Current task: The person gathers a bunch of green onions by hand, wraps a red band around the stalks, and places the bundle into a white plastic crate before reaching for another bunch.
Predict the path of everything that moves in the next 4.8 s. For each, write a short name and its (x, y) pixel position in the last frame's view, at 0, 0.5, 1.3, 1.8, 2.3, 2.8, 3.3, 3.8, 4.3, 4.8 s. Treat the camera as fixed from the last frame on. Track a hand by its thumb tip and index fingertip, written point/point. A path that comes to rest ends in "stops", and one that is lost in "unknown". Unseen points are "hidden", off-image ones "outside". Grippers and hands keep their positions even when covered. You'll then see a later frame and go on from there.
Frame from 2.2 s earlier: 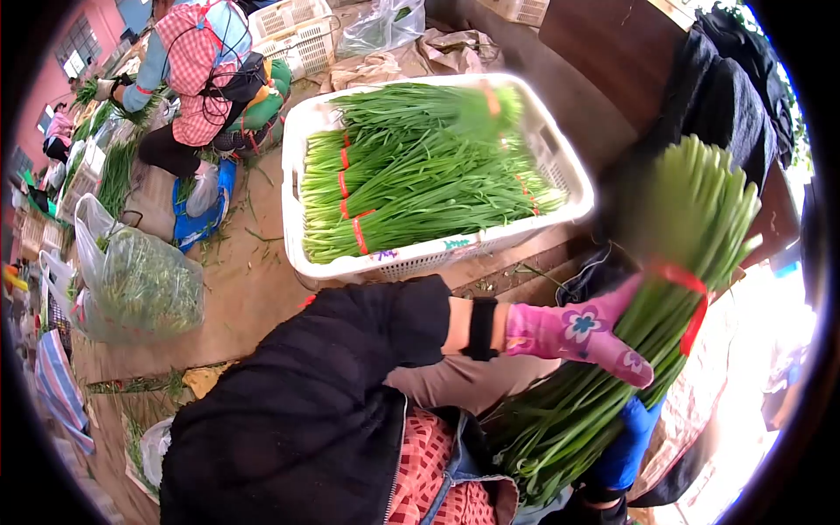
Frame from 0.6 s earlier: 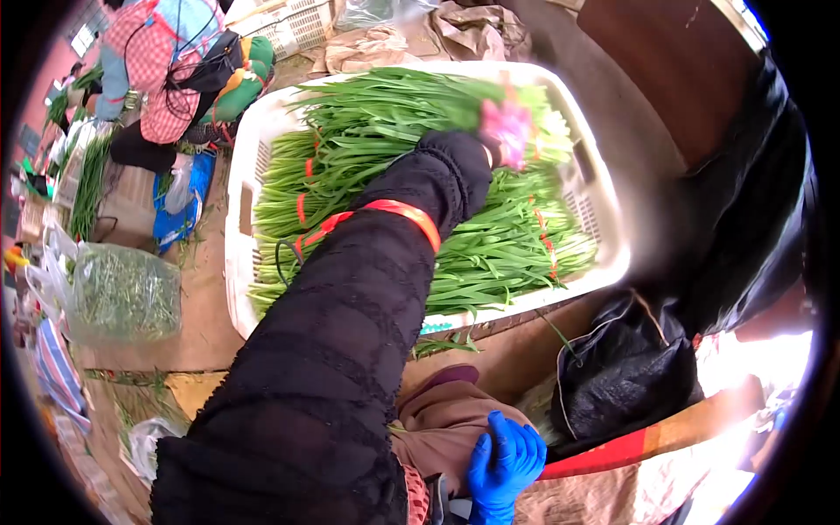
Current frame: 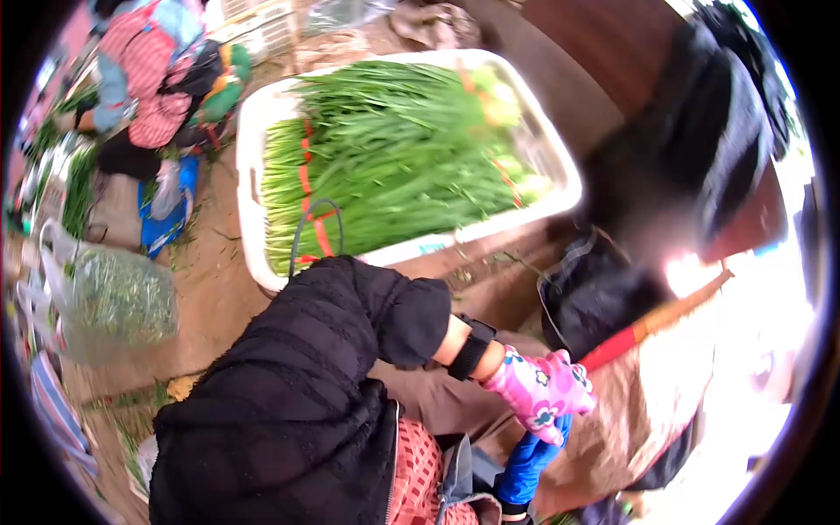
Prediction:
green onion bundle with red band: hidden hidden hidden hidden outside outside outside (528, 524) outside outside
left hand: (547, 436)/(573, 406) (558, 477)/(578, 450) (356, 150)/(353, 138) (294, 180)/(306, 169) (577, 276)/(592, 264) (556, 501)/(566, 500) (561, 473)/(573, 470) (565, 472)/(574, 468) (575, 493)/(587, 486) (621, 524)/outside
right hand: (539, 414)/(555, 394) (521, 524)/(524, 515) (509, 488)/(508, 481) (505, 494)/(506, 487) outside outside (535, 521)/(544, 524) (535, 514)/(541, 519) outside outside

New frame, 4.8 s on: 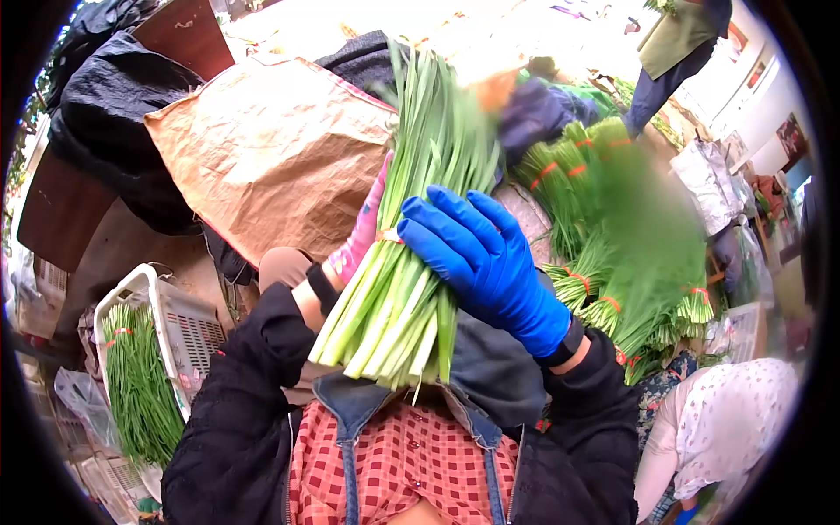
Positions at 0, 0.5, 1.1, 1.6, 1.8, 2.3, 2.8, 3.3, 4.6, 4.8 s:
green onion bundle with red band: (420, 210) (515, 217) (487, 237) (495, 252) (486, 260) (490, 263) (477, 250) (473, 247) (483, 255) (486, 252)
left hand: (382, 160)/(435, 163) (457, 274)/(470, 244) (438, 249)/(446, 234) (441, 249)/(449, 238) (457, 265)/(462, 257) (462, 279)/(464, 265) (442, 261)/(446, 263) (441, 249)/(443, 259) (457, 261)/(458, 261) (456, 265)/(459, 262)
right hand: (434, 253)/(400, 220) (493, 277)/(526, 222) (487, 287)/(499, 270) (487, 316)/(489, 299) (479, 337)/(476, 322) (549, 333)/(555, 323) (471, 306)/(482, 303) (520, 280)/(529, 261) (575, 240)/(573, 241) (543, 357)/(555, 360)

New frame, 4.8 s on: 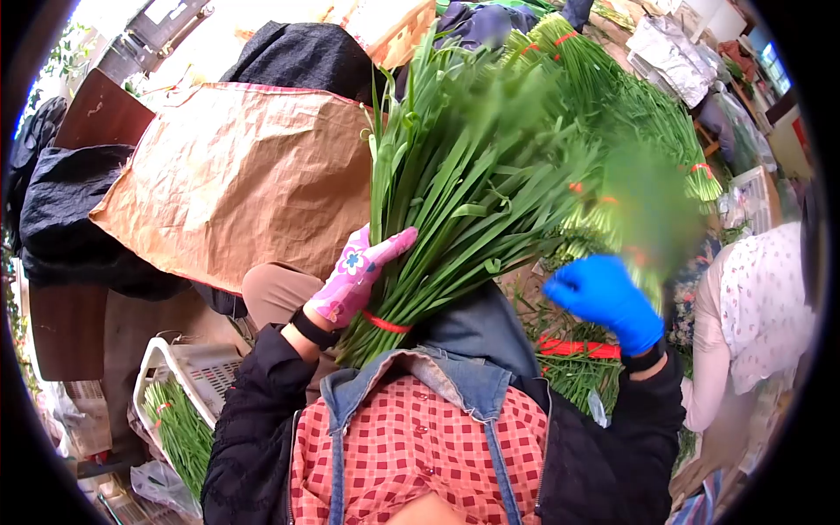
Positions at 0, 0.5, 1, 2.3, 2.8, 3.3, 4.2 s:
green onion bundle with red band: (444, 199) (439, 206) (448, 208) (438, 211) (436, 212) (449, 217) (432, 220)
right hand: (550, 292)/(565, 290) (463, 259)/(473, 245) (479, 198)/(476, 159) (460, 223)/(460, 198) (456, 208)/(467, 205) (447, 274)/(447, 255) (433, 266)/(436, 254)

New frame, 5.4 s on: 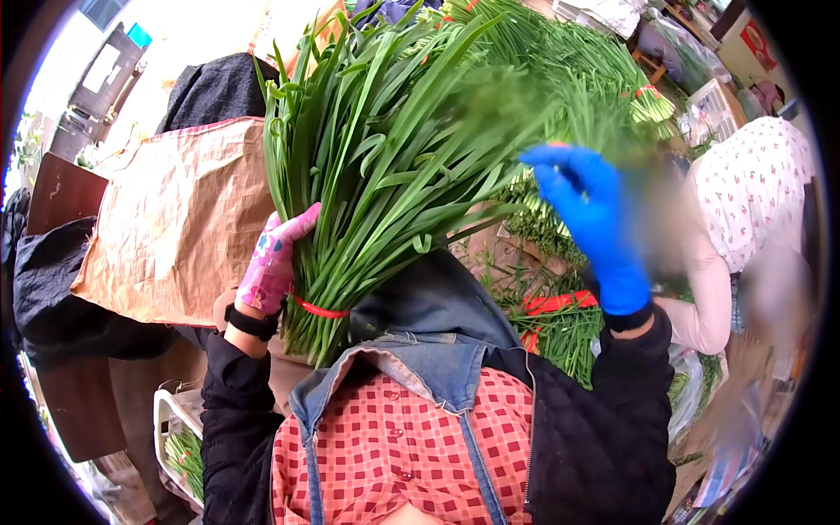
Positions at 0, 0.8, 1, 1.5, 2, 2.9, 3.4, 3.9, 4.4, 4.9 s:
green onion bundle with red band: (374, 184) (375, 165) (358, 174) (392, 201) (394, 198) (418, 197) (405, 214) (394, 210) (395, 235) (399, 231)
left hand: (313, 206)/(326, 197) (314, 187)/(328, 181) (299, 200)/(311, 189) (348, 242)/(353, 220) (345, 250)/(347, 225) (378, 258)/(382, 211) (408, 297)/(417, 253) (406, 302)/(415, 261) (389, 264)/(329, 198) (381, 248)/(359, 213)
right hand: (536, 175)/(532, 156) (493, 133)/(487, 134) (538, 223)/(546, 230) (420, 245)/(425, 208) (528, 185)/(528, 156) (419, 262)/(419, 221) (467, 245)/(464, 217) (432, 255)/(437, 231) (436, 277)/(437, 262) (416, 282)/(438, 262)

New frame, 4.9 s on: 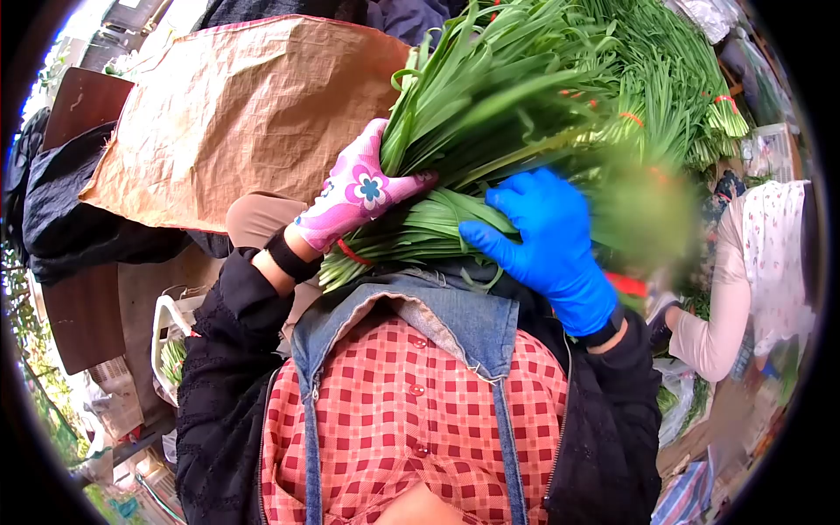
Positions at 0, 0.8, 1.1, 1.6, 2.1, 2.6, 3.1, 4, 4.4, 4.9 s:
green onion bundle with red band: (459, 157) (456, 169) (444, 133) (435, 135) (439, 143) (432, 135) (432, 138) (449, 140) (448, 138) (448, 132)
left hand: (433, 172)/(412, 128) (432, 216)/(392, 117) (414, 165)/(411, 115) (406, 143)/(405, 107) (400, 150)/(400, 115) (391, 142)/(395, 117) (396, 143)/(398, 113) (417, 159)/(384, 115) (419, 160)/(382, 118) (426, 157)/(384, 117)
right hand: (469, 222)/(498, 205) (465, 123)/(460, 116) (456, 202)/(452, 163) (436, 207)/(443, 175) (439, 230)/(442, 188) (428, 206)/(436, 168) (438, 209)/(443, 178) (465, 160)/(468, 135) (462, 155)/(459, 121) (470, 152)/(473, 135)

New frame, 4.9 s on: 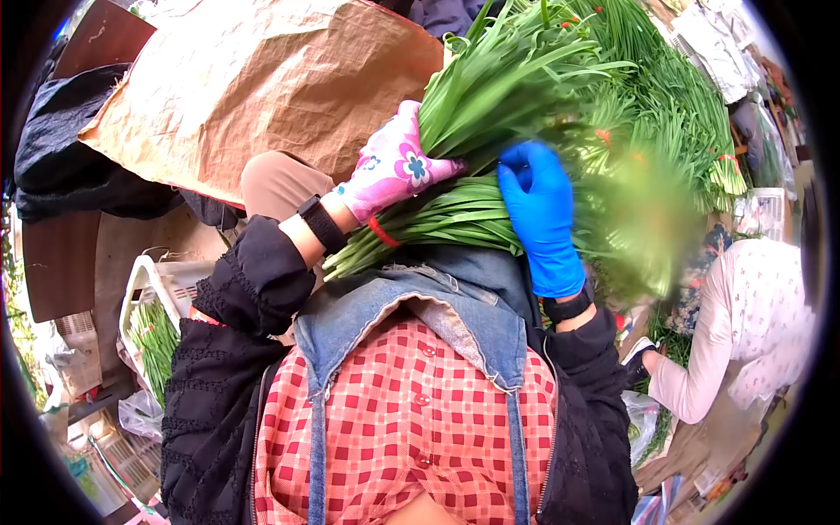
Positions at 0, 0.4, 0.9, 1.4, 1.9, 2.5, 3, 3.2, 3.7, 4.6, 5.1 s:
green onion bundle with red band: (486, 142) (486, 143) (487, 124) (492, 136) (481, 137) (487, 133) (482, 135) (496, 118) (484, 123) (494, 116) (515, 124)
left hand: (462, 162)/(425, 114) (459, 160)/(423, 117) (475, 143)/(445, 93) (467, 155)/(440, 108) (444, 156)/(449, 122) (433, 155)/(442, 134) (422, 160)/(438, 128) (443, 158)/(456, 128) (447, 163)/(455, 131) (444, 174)/(456, 129) (466, 201)/(476, 98)
right hand: (502, 165)/(509, 150) (496, 157)/(495, 136) (510, 166)/(502, 154) (475, 166)/(482, 158) (616, 143)/(618, 137) (620, 193)/(616, 181) (571, 181)/(578, 185) (631, 187)/(629, 187) (563, 156)/(566, 132) (561, 132)/(547, 128) (634, 212)/(645, 178)

